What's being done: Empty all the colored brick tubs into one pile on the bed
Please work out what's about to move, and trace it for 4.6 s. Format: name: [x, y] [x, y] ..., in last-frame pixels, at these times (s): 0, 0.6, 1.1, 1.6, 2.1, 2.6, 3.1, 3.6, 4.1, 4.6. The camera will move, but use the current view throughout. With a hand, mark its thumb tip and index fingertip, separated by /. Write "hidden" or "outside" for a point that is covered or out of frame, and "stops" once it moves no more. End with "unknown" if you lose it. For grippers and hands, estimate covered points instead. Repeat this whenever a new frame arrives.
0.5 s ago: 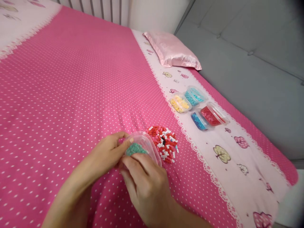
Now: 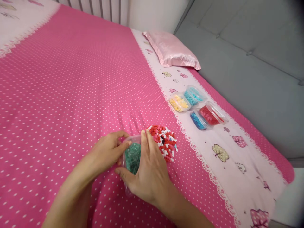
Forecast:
clear tub for green bricks: [133, 161] [150, 142] [187, 121] [209, 124] [209, 124] [209, 124] [209, 124] [209, 124] [209, 124] [190, 121]
clear lid of green brick tub: [134, 152] [150, 135] [189, 117] [211, 119] [211, 119] [211, 119] [211, 119] [211, 119] [197, 118] [192, 118]
left hand: [133, 141]/[131, 146] [143, 131]/[138, 127] [139, 127]/[132, 114] [143, 135]/[135, 97] [153, 140]/[145, 117] [154, 139]/[145, 113] [153, 139]/[142, 110] [155, 139]/[146, 109] [152, 137]/[145, 105] [143, 127]/[129, 110]
right hand: [117, 170]/[142, 133] [153, 156]/[160, 121] [187, 127]/[196, 115] [186, 132]/[234, 102] [169, 139]/[217, 128] [167, 134]/[187, 111] [167, 133]/[180, 109] [167, 134]/[182, 111] [181, 126]/[202, 104] [187, 124]/[202, 118]

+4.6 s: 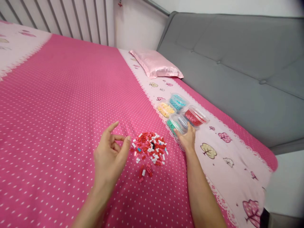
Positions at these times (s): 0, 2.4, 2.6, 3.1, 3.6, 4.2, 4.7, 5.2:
clear tub for green bricks: [176, 126] [112, 134] [84, 122] [61, 115] stops
clear lid of green brick tub: [179, 122] [109, 124] [83, 117] [60, 110] stops
clear tub for yellow bricks: [166, 110] [166, 110] [166, 110] [166, 110] [161, 108] [141, 114] [120, 130] [121, 132]
clear lid of yellow brick tub: [167, 107] [167, 107] [167, 107] [167, 107] [161, 105] [143, 108] [129, 127] [130, 128]
left hand: [130, 137]/[117, 123] [117, 130]/[118, 130] [90, 125]/[95, 126] [68, 133]/[73, 131] [80, 131]/[85, 130] [112, 130]/[110, 127] [134, 140]/[131, 132] [136, 149]/[132, 133]
right hand: [175, 129]/[189, 122] [109, 154]/[125, 112] [91, 140]/[100, 104] [70, 127]/[79, 96] [157, 112]/[169, 105] [138, 115]/[142, 111] [124, 140]/[122, 123] [124, 157]/[123, 125]

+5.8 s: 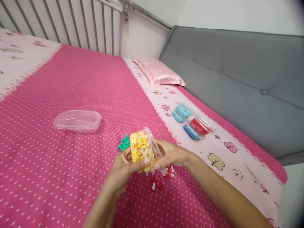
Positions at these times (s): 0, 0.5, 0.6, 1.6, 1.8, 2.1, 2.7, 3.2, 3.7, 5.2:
clear tub for yellow bricks: [142, 149] [141, 146] [140, 145] [125, 134] [105, 132] [82, 107] [77, 106] [85, 103] stops
clear lid of yellow brick tub: [153, 145] [157, 139] [158, 137] [137, 129] [122, 126] [97, 100] [84, 103] stops
clear tub for red bricks: [200, 127] [200, 127] [200, 127] [200, 127] [200, 127] [200, 127] [200, 127] [200, 127] [197, 126] [140, 138]
clear lid of red brick tub: [204, 123] [204, 123] [204, 123] [204, 123] [204, 123] [204, 123] [204, 123] [204, 123] [200, 122] [163, 127]
left hand: [151, 161]/[146, 147] [148, 158]/[138, 140] [145, 155]/[134, 138] [137, 148]/[129, 129] [128, 150]/[118, 127] [93, 143]/[91, 137] [89, 145]/[88, 142] [96, 142]/[93, 140] [113, 141]/[109, 138] [144, 154]/[124, 127]
right hand: [154, 172]/[138, 140] [158, 163]/[138, 135] [155, 157]/[139, 131] [129, 161]/[137, 109] [114, 156]/[122, 107] [95, 118]/[112, 94] [95, 112]/[96, 99] [159, 109]/[166, 99] [193, 126]/[202, 117] [159, 132]/[153, 130]

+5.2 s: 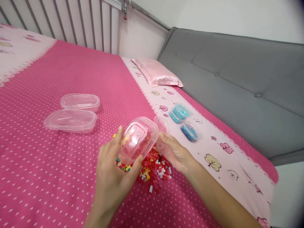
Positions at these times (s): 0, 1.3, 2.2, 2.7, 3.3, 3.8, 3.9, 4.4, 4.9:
clear tub for red bricks: [138, 141] [59, 115] [65, 112] stops
clear lid of red brick tub: [161, 129] [57, 107] [64, 107] stops
clear tub for light blue bricks: [181, 112] hidden [177, 111] [128, 135] [131, 141] [137, 141] [131, 136] [95, 129] [78, 92]
clear lid of light blue brick tub: [182, 110] hidden [179, 108] [134, 123] [149, 129] [159, 124] [152, 124] [104, 117] [80, 87]
left hand: [142, 156]/[122, 128] [91, 145]/[90, 143] [104, 143]/[100, 142] [142, 151]/[127, 129] [137, 153]/[120, 129] [137, 156]/[124, 130] [134, 152]/[117, 128] [119, 145]/[103, 127] [119, 147]/[116, 142]
right hand: [158, 134]/[152, 132] [57, 134]/[67, 97] [176, 112]/[186, 109] [133, 139]/[129, 131] [155, 146]/[143, 131] [163, 146]/[149, 122] [157, 148]/[143, 119] [105, 148]/[102, 121] [94, 103]/[93, 83]

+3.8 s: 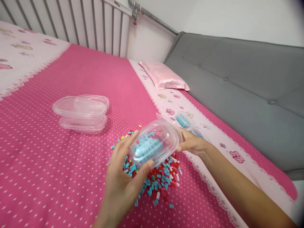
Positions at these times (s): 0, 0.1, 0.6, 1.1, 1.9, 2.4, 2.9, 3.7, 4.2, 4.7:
clear tub for light blue bricks: [153, 145] [146, 139] [111, 131] [93, 93] [88, 96] stops
clear lid of light blue brick tub: [174, 128] [170, 129] [122, 119] [95, 87] [88, 91] stops
clear tub for dark blue bricks: [198, 134] [198, 134] [198, 134] [198, 134] [194, 138] [184, 132] [143, 149] [143, 146] [150, 148] [119, 142]
clear lid of dark blue brick tub: [199, 132] [199, 132] [199, 132] [199, 132] [197, 135] [187, 128] [155, 143] [160, 128] [162, 124] [133, 132]
left hand: [149, 159]/[137, 132] [147, 156]/[130, 130] [133, 147]/[115, 128] [130, 149]/[126, 143] [132, 148]/[126, 143] [144, 150]/[135, 142] [157, 159]/[144, 139] [139, 156]/[129, 127] [143, 161]/[139, 131] [145, 157]/[128, 133]
right hand: [175, 152]/[159, 125] [172, 154]/[155, 122] [120, 150]/[115, 122] [105, 103]/[105, 84] [178, 125]/[187, 113] [181, 134]/[181, 123] [154, 159]/[142, 131] [159, 151]/[143, 126] [161, 146]/[147, 122] [129, 182]/[117, 116]

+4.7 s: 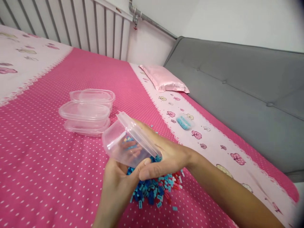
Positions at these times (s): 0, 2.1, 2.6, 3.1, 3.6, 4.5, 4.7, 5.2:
clear tub for dark blue bricks: [127, 144] [75, 160] stops
clear lid of dark blue brick tub: [140, 135] [75, 156] stops
clear tub for light blue bricks: [184, 123] [178, 117] [123, 148] [129, 148] [129, 150] [130, 149] [133, 147] [140, 145]
clear lid of light blue brick tub: [186, 120] [181, 115] [127, 138] [140, 141] [140, 142] [143, 142] [145, 136] [162, 134]
left hand: [151, 159]/[133, 135] [136, 150]/[129, 148] [134, 150]/[129, 136] [144, 157]/[135, 137] [145, 155]/[135, 139] [142, 154]/[134, 139] [145, 157]/[130, 136] [141, 157]/[120, 129]
right hand: [138, 183]/[124, 119] [178, 119]/[186, 116] [140, 170]/[134, 124] [142, 179]/[129, 129] [148, 182]/[130, 129] [148, 167]/[132, 129] [153, 171]/[131, 127] [166, 157]/[143, 124]

